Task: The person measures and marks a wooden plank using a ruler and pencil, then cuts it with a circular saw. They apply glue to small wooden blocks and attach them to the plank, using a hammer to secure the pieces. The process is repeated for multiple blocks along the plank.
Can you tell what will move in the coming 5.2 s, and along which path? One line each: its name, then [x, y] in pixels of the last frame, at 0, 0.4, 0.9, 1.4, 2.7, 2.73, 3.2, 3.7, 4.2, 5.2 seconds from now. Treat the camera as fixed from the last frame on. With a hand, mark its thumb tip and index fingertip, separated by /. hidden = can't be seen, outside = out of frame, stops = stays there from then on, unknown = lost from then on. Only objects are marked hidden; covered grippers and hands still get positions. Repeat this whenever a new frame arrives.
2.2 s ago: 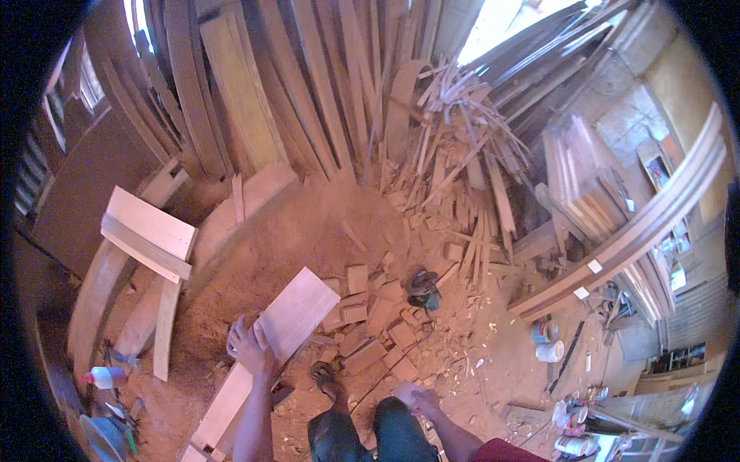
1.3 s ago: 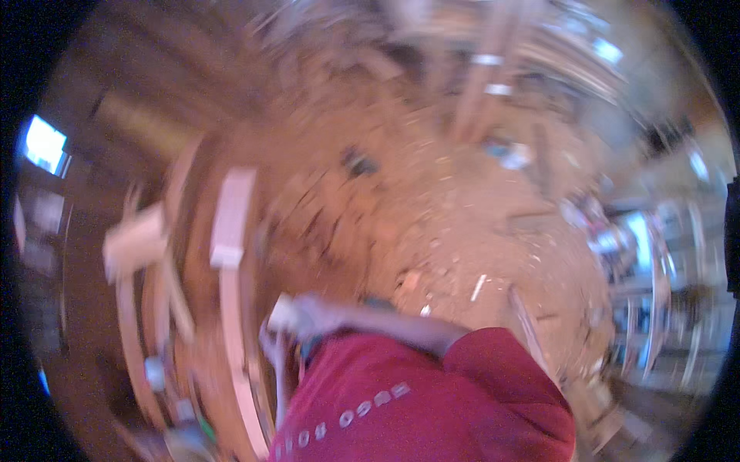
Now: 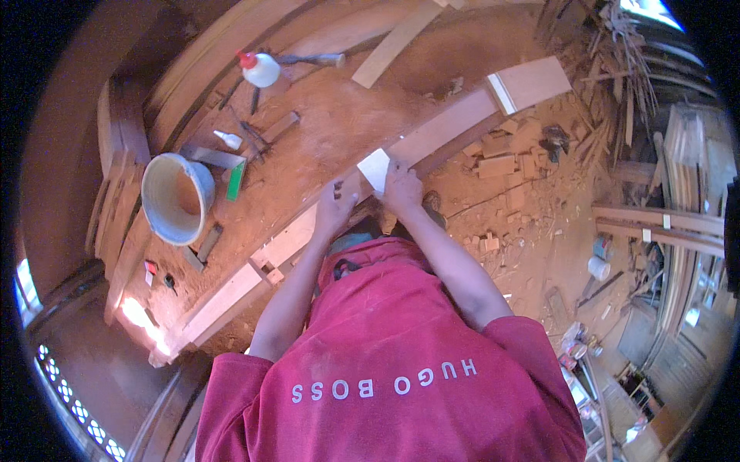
small white-faced wooden block: [375, 169] [376, 164] [380, 170] [389, 179] [389, 180] [387, 180] [392, 179] [384, 175] stops
short wooden board with one white face: [530, 84] [530, 84] [530, 84] [530, 84] [530, 84] [530, 84] [530, 84] [534, 78] [520, 82] [265, 260]
left hand: [355, 194]/[341, 180] [374, 172]/[367, 152] [376, 177]/[368, 153] [392, 200]/[377, 140] [393, 200]/[377, 142] [393, 200]/[376, 142] [397, 201]/[380, 141] [360, 220]/[320, 204] [360, 308]/[344, 313] [262, 253]/[291, 239]
right hand: [379, 193]/[396, 163] [379, 192]/[394, 163] [383, 187]/[400, 165] [389, 191]/[386, 193] [384, 192]/[383, 198] [383, 192]/[382, 198] [388, 195]/[391, 202] [530, 79]/[534, 84] [517, 58]/[519, 70] [283, 290]/[286, 241]

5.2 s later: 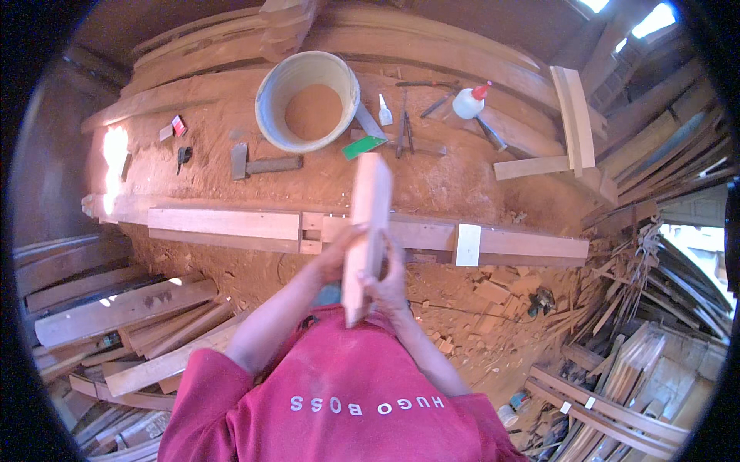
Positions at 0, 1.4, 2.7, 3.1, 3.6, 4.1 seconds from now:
short wooden board with one white face: [367, 234] [266, 214] [275, 227] [268, 217] stops
dark marking pen: hidden [384, 236] [329, 204] [324, 207] stops
left hand: [359, 226]/[378, 235] [260, 266]/[280, 225] [267, 269]/[285, 238] [272, 258]/[288, 234] stops
right hand: [360, 272]/[385, 234] [378, 242]/[383, 237] [308, 214]/[310, 211] [305, 222]/[307, 220] stops

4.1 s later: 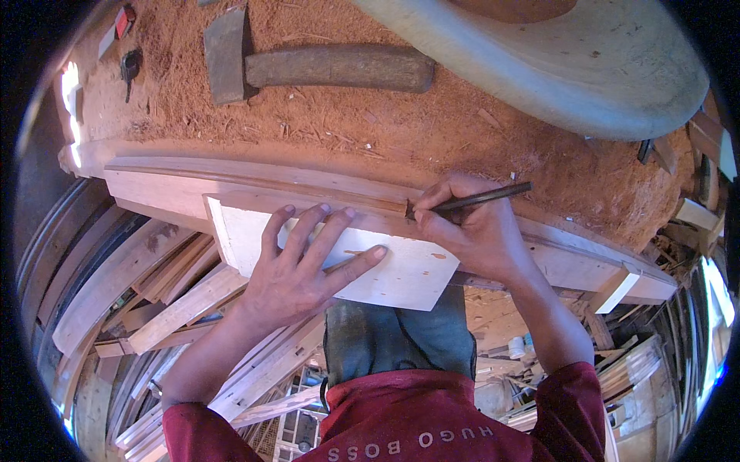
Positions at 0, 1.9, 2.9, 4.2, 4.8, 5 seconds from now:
short wooden board with one white face: [338, 252] [358, 197] [370, 191] [367, 201] stops
dark marking pen: [474, 199] [514, 330] [409, 302] stops
left hand: [341, 280]/[381, 249] [312, 258]/[371, 209] [319, 233]/[385, 176] [326, 240]/[397, 195] [330, 238]/[397, 192] [329, 238]/[400, 198]
right hand: [422, 220]/[425, 214] [510, 306]/[515, 303] [392, 275]/[401, 268] [395, 261]/[401, 261] stops

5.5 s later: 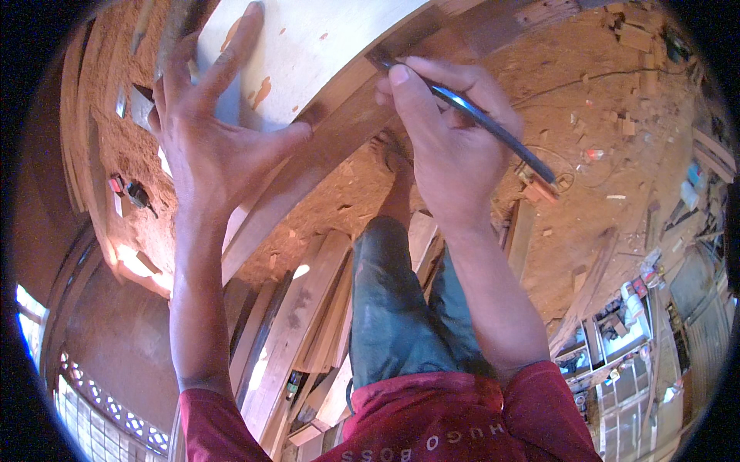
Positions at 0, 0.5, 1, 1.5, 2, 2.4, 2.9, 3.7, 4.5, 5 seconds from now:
short wooden board with one white face: [305, 64] [356, 84] [304, 3] [399, 13] [410, 24] stops
dark marking pen: [474, 114] [623, 142] outside hidden hidden [653, 24] [598, 179] hidden [720, 165] [642, 298]
metal try square with green handle: hidden hidden hidden hidden hidden [702, 156] [453, 29] [484, 24] [432, 35] [389, 26]
left hand: [297, 110]/[260, 5] [283, 238]/[288, 70] [276, 132]/[164, 30] [416, 95]/outside [531, 43]/outside unknown
right hand: [399, 72]/[407, 67] [544, 104]/[594, 0] outside unknown

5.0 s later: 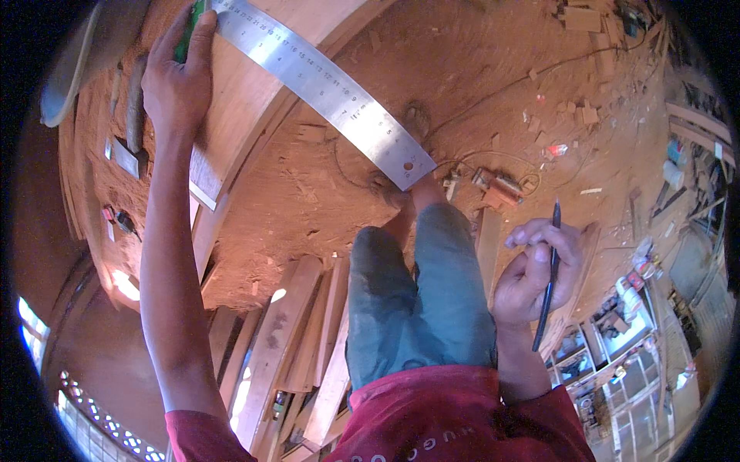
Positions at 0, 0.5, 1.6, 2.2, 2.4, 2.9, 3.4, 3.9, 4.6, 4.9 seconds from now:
dark marking pen: [549, 275] [557, 267] [372, 74] [365, 76] [365, 77] [368, 75] [370, 70] [402, 61] outside outside
metal try square with green handle: [295, 67] [253, 31] [268, 38] [291, 45] [292, 44] [289, 45] [286, 43] [243, 20] [249, 22] [253, 19]
left hand: [204, 21]/[182, 14] [162, 37]/[153, 41] [298, 149]/[297, 65] [295, 142]/[277, 60] [297, 147]/[279, 62] [298, 145]/[283, 64] [299, 144]/[303, 65] [294, 148]/[307, 64] [310, 189]/[322, 86] [310, 185]/[322, 78]
right hand: [542, 248]/[545, 227] [557, 242]/[544, 221] [307, 83]/[312, 98] [314, 79]/[317, 98] [314, 78]/[314, 94] [314, 78]/[316, 97] [310, 82]/[309, 87] [344, 67]/[352, 59] [267, 9]/outside [265, 19]/[242, 4]

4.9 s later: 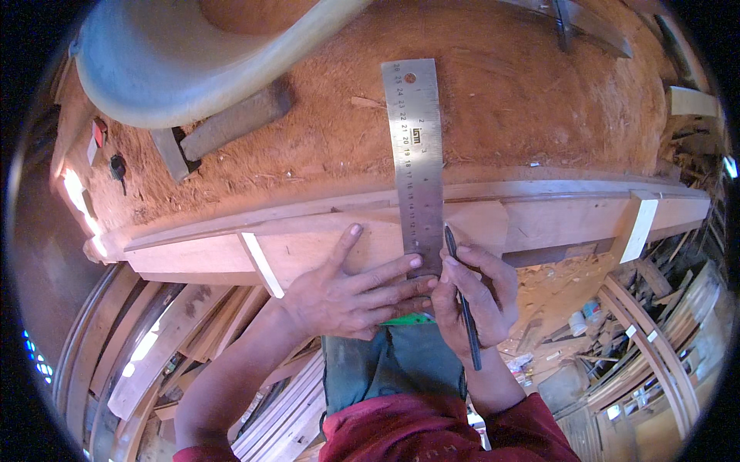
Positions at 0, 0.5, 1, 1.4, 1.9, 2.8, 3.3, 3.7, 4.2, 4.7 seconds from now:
short wooden board with one white face: [376, 246] [376, 246] [376, 246] [376, 246] [376, 246] [376, 246] [376, 246] [394, 242] [423, 251] [684, 235]
dark marking pen: [462, 296] [457, 294] [460, 295] [459, 294] [461, 305] [442, 308] hidden hidden hidden hidden
metal try square with green handle: [420, 196] [421, 195] [425, 194] [424, 195] [422, 196] [270, 290] [154, 210] [161, 207] stops
right hand: [443, 274]/[448, 263] [446, 269]/[446, 259] [450, 263]/[449, 254] [448, 262]/[449, 252] [448, 275]/[449, 268] [443, 333]/[449, 301] [255, 135]/[258, 123] [497, 295]/[505, 282] [493, 357]/[492, 355] [521, 342]/[520, 338]

